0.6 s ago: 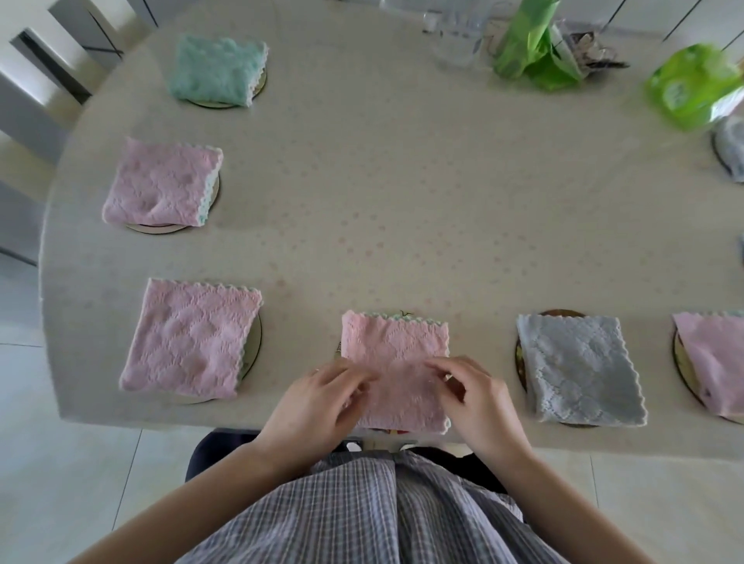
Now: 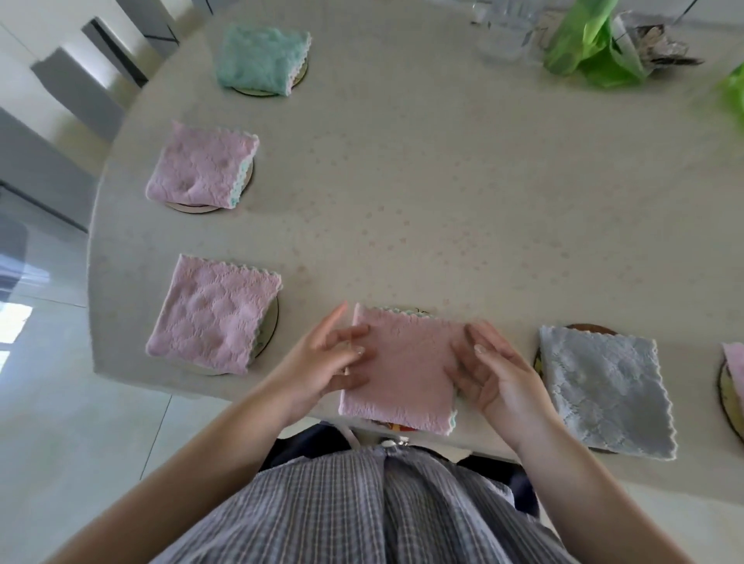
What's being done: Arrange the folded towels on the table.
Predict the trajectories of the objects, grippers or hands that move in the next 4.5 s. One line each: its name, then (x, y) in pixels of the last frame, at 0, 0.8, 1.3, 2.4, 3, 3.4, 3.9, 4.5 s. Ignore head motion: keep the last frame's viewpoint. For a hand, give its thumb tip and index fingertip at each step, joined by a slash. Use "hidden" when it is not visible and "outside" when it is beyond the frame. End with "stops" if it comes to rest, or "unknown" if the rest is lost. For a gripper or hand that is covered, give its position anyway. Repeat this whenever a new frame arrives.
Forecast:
pink folded towel: (402, 369) (418, 373) (418, 373) (418, 373) (418, 373) (418, 373) (418, 373) hidden
pink folded towel: (215, 313) (215, 315) (230, 316) (249, 340) (249, 340) (249, 340) (249, 340) hidden
pink folded towel: (203, 166) (203, 166) (203, 166) (203, 166) (206, 170) (195, 165) (210, 181) (210, 181)
left hand: (360, 348)/(346, 302) (162, 332)/(157, 321) (163, 329)/(156, 322) (147, 157)/(155, 146) (183, 135)/(176, 139) (159, 172)/(192, 151) (202, 84)/(215, 80) (216, 59)/(229, 59)
right hand: (474, 348)/(472, 321) (239, 346)/(223, 342) (250, 342)/(239, 321) (220, 208)/(244, 201) (231, 194)/(231, 191) (187, 188)/(205, 156) (248, 105)/(259, 95) (269, 71)/(278, 66)

